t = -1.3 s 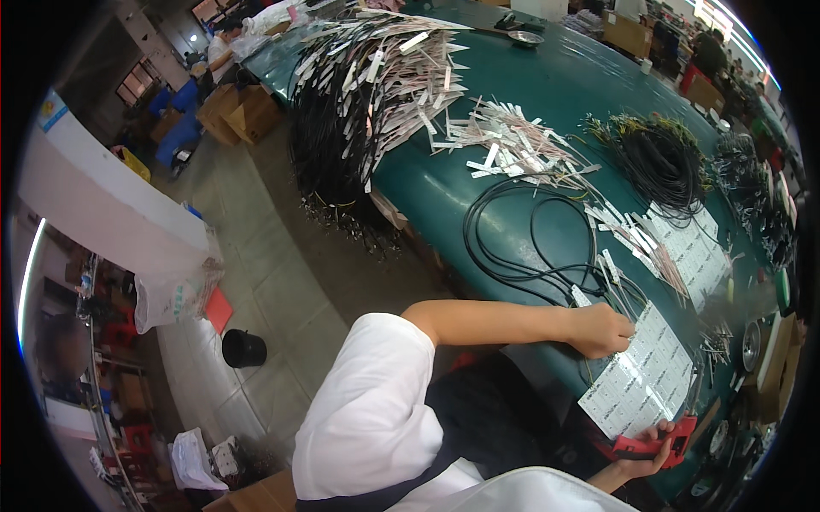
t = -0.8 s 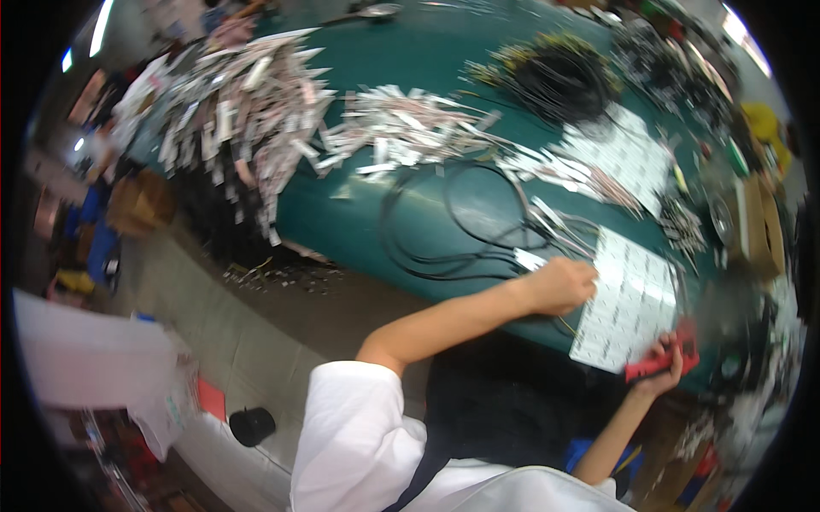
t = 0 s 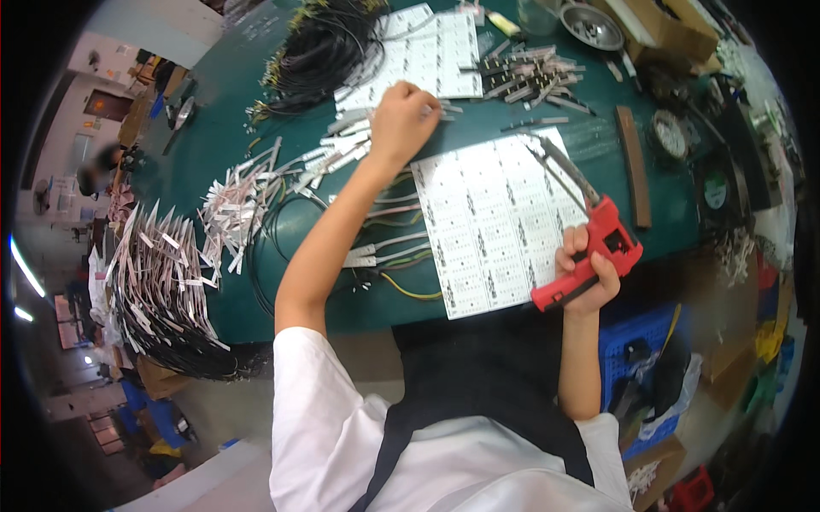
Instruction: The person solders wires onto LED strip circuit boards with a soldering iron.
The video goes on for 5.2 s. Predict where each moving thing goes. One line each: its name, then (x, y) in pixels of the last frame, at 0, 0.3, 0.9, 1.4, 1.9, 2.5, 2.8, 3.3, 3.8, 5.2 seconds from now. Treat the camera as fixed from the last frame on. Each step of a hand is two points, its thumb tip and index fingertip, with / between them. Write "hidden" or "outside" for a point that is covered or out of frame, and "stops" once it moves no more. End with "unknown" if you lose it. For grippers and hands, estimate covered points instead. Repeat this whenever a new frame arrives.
red soldering gun: (605, 228) (601, 218) (555, 323) (529, 349) (529, 348) (531, 345) (585, 282) (605, 246) (606, 246) (539, 362)
left hand: (435, 110)/(432, 104) (336, 58)/(339, 61) (422, 279)/(431, 271) (427, 287)/(436, 278) (426, 286)/(434, 278) (427, 285)/(437, 276) (424, 287)/(430, 279) (394, 148)/(392, 144) (332, 78)/(331, 77) (424, 308)/(425, 300)
right hand: (600, 254)/(584, 220) (598, 241)/(579, 213) (539, 354)/(545, 294) (517, 374)/(521, 327) (517, 372)/(520, 326) (521, 368)/(528, 321) (567, 318)/(579, 251) (591, 282)/(585, 241) (592, 283)/(584, 244) (525, 391)/(528, 340)

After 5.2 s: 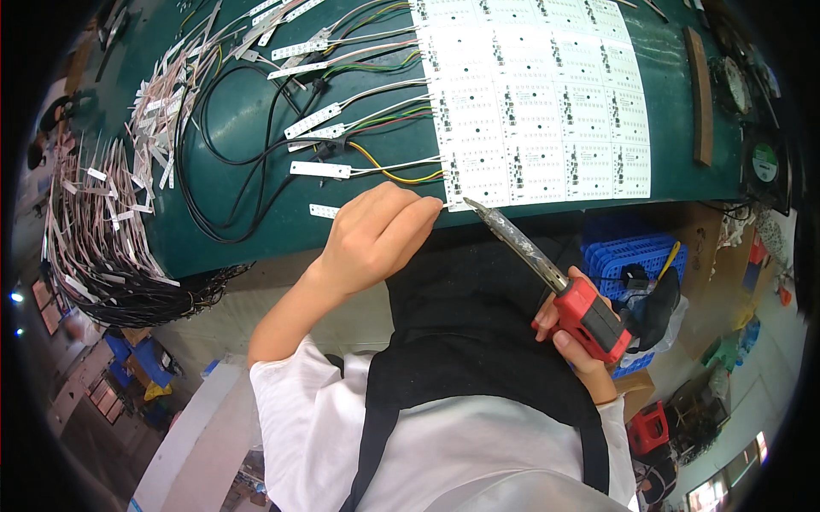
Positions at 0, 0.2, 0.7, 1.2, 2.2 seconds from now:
red soldering gun: (575, 297) (572, 298) (567, 302) (561, 306) (552, 305)
right hand: (555, 331)/(563, 265) (552, 331)/(559, 267) (550, 332)/(555, 271) (545, 332)/(550, 274) (537, 325)/(546, 273)

